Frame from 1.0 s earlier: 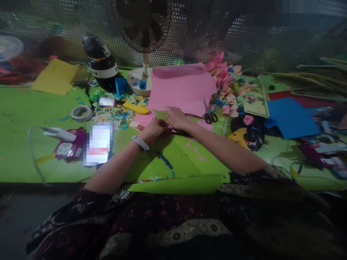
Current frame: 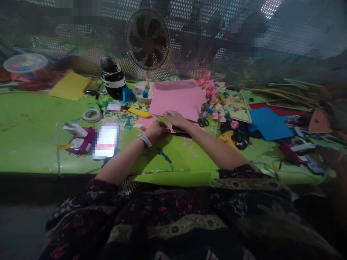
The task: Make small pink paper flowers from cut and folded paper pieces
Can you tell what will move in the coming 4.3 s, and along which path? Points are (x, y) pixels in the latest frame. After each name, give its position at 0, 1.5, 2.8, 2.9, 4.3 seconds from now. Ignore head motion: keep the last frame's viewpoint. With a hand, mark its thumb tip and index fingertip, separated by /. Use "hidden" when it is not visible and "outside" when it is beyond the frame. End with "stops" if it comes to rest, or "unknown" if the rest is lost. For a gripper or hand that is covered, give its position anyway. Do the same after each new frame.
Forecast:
small folded pink paper flower: (170, 129) (162, 123) (168, 128) (168, 128) (166, 125)
left hand: (172, 131)/(167, 128) (160, 125)/(158, 123) (173, 130)/(172, 127) (174, 130)/(173, 127) (166, 130)/(166, 124)
right hand: (164, 114)/(164, 117) (173, 130)/(173, 125) (171, 129)/(172, 124) (172, 129)/(172, 124) (175, 133)/(176, 128)

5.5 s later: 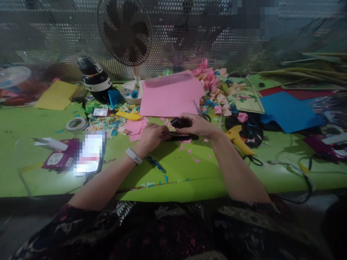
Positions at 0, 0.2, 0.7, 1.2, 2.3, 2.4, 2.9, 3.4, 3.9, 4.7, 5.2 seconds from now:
black stapler: (183, 128) (182, 128) (175, 132) (174, 132) (173, 135) stops
small folded pink paper flower: hidden hidden (153, 129) (150, 129) (165, 121) (164, 122) (164, 121) (161, 127) (162, 133) stops
left hand: (169, 135)/(167, 133) (169, 135)/(167, 133) (152, 128)/(152, 125) (151, 127)/(142, 131) (162, 120)/(159, 124) (162, 122)/(159, 125) (162, 122)/(158, 125) (160, 128)/(156, 130) (167, 137)/(163, 138) (165, 135)/(161, 136) (166, 136)/(160, 136)
right hand: (175, 132)/(176, 126) (175, 132)/(176, 126) (170, 136)/(169, 129) (169, 136)/(167, 129) (166, 123)/(169, 122) (166, 123)/(170, 122) (166, 123)/(169, 121) (171, 121)/(170, 119) (169, 121)/(169, 119) (159, 115)/(161, 111) (160, 117)/(160, 115)

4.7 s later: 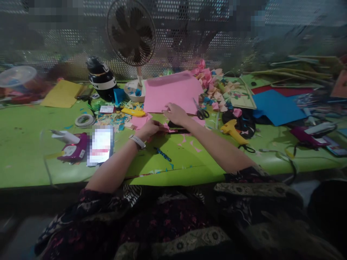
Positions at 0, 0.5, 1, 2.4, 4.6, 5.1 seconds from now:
black stapler: (178, 128) (177, 129) (177, 129) (177, 130) (187, 126) (180, 129)
left hand: (169, 130)/(165, 130) (169, 131)/(164, 130) (169, 131)/(164, 130) (168, 131)/(164, 130) (178, 114)/(181, 111) (167, 132)/(166, 127)
right hand: (163, 111)/(164, 108) (164, 113)/(163, 112) (164, 113)/(163, 114) (164, 113)/(163, 118) (164, 119)/(161, 116) (164, 111)/(162, 115)

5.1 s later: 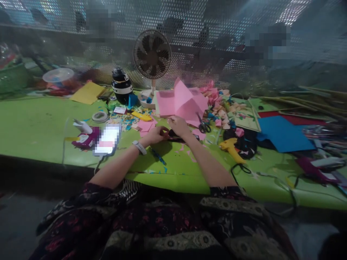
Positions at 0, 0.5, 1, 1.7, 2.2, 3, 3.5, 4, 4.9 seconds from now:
small folded pink paper flower: hidden (169, 136) (169, 126) (167, 126) (167, 126) (165, 123) (164, 119) (176, 118) (167, 116)
large pink paper sheet: (187, 101) (187, 101) (187, 101) (187, 101) (187, 101) (200, 122) (187, 110) (179, 104) (178, 104)
black-handled scissors: (202, 124) (202, 124) (202, 124) (202, 124) (202, 124) (202, 124) (202, 124) (202, 124) (180, 109)
left hand: (168, 138)/(168, 134) (166, 138)/(167, 132) (166, 128)/(167, 120) (166, 123)/(165, 118) (167, 123)/(165, 118) (164, 120)/(162, 116) (162, 115)/(161, 113) (175, 115)/(177, 111) (170, 111)/(169, 109)
right hand: (169, 119)/(167, 122) (175, 138)/(174, 135) (172, 126)/(168, 123) (168, 127)/(168, 125) (169, 128)/(168, 126) (212, 113)/(215, 110) (201, 101)/(202, 101) (185, 101)/(187, 100) (181, 102)/(183, 102)

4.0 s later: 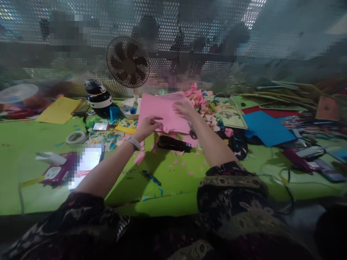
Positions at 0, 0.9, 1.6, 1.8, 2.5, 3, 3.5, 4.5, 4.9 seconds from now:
small folded pink paper flower: (164, 128) (154, 127) (160, 141) (160, 141) (161, 142) (160, 142) (160, 143) (162, 145) (162, 146)
black-handled scissors: (193, 132) (166, 118) (164, 121) stops
left hand: (163, 125)/(163, 120) (157, 122)/(155, 119) (158, 136)/(155, 131) (158, 137)/(156, 131) (158, 139)/(156, 131) (158, 139)/(156, 132) (160, 141)/(157, 134) (163, 148)/(161, 135) (162, 148)/(161, 134)
right hand: (171, 107)/(173, 107) (167, 110)/(169, 109) (161, 143)/(162, 140) (161, 144)/(163, 141) (162, 144)/(162, 143) (162, 144)/(162, 143) (160, 146)/(163, 144) (162, 143)/(163, 143) (160, 141)/(163, 145)

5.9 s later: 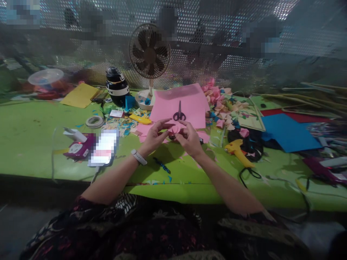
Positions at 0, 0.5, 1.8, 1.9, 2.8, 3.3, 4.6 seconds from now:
left hand: (171, 132)/(171, 120) (171, 132)/(174, 124) (171, 134)/(175, 129) (171, 134)/(175, 128) (169, 130)/(171, 129) stops

